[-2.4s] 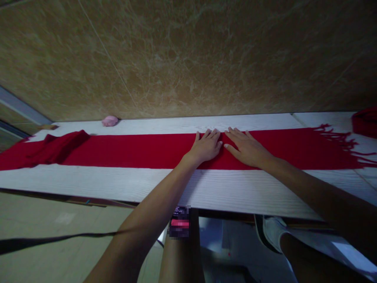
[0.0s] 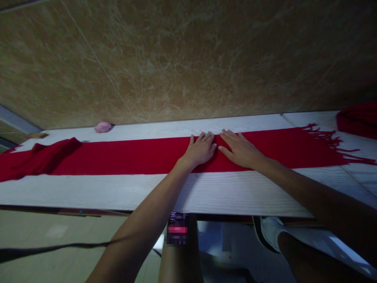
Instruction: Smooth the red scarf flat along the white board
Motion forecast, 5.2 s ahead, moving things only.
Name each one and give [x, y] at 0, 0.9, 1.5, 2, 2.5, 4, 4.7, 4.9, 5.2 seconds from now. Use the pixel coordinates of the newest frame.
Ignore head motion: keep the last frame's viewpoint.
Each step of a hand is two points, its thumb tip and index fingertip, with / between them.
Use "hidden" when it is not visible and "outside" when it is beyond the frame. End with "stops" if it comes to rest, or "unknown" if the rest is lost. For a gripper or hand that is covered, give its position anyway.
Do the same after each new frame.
right hand: [218, 148]/[217, 135] [218, 147]/[217, 136] [224, 142]/[222, 130] [233, 138]/[231, 128] [241, 142]/[239, 133] [281, 128]/[276, 113] [282, 133]/[278, 120] [286, 127]/[283, 109] [281, 130]/[277, 112]

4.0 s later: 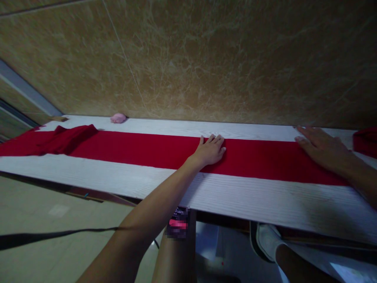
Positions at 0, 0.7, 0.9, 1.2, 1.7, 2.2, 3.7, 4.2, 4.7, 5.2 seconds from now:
right hand: [291, 140]/[288, 125] [291, 145]/[289, 132] [297, 140]/[296, 121] [291, 142]/[289, 124] [274, 138]/[271, 129] [263, 146]/[259, 136] [264, 150]/[264, 142] [264, 149]/[262, 142] stops

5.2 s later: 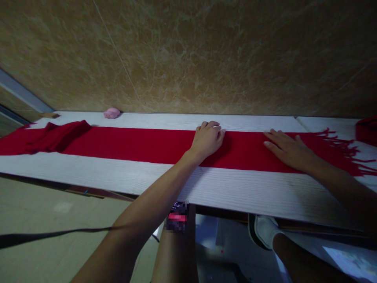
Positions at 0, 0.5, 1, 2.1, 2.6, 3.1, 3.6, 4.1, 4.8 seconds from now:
left hand: [223, 131]/[222, 134] [215, 132]/[218, 133] [217, 135]/[217, 136] [214, 131]/[222, 128] [215, 131]/[224, 129] [216, 132]/[226, 130] [214, 131]/[226, 132] [216, 131]/[227, 132] [223, 134]/[229, 127]

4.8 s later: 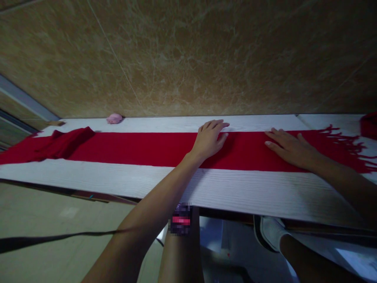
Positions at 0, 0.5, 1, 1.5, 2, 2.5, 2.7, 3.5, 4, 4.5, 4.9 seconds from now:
left hand: [223, 135]/[229, 128] [232, 147]/[229, 136] [236, 146]/[232, 134] stops
right hand: [265, 141]/[261, 132] [242, 147]/[238, 135] [245, 145]/[241, 133] [243, 146]/[240, 133] [239, 147]/[236, 136] [243, 141]/[242, 129] [243, 142]/[243, 130] [244, 142]/[244, 132] [249, 137]/[249, 127] [251, 139]/[249, 129] [248, 142]/[246, 132]

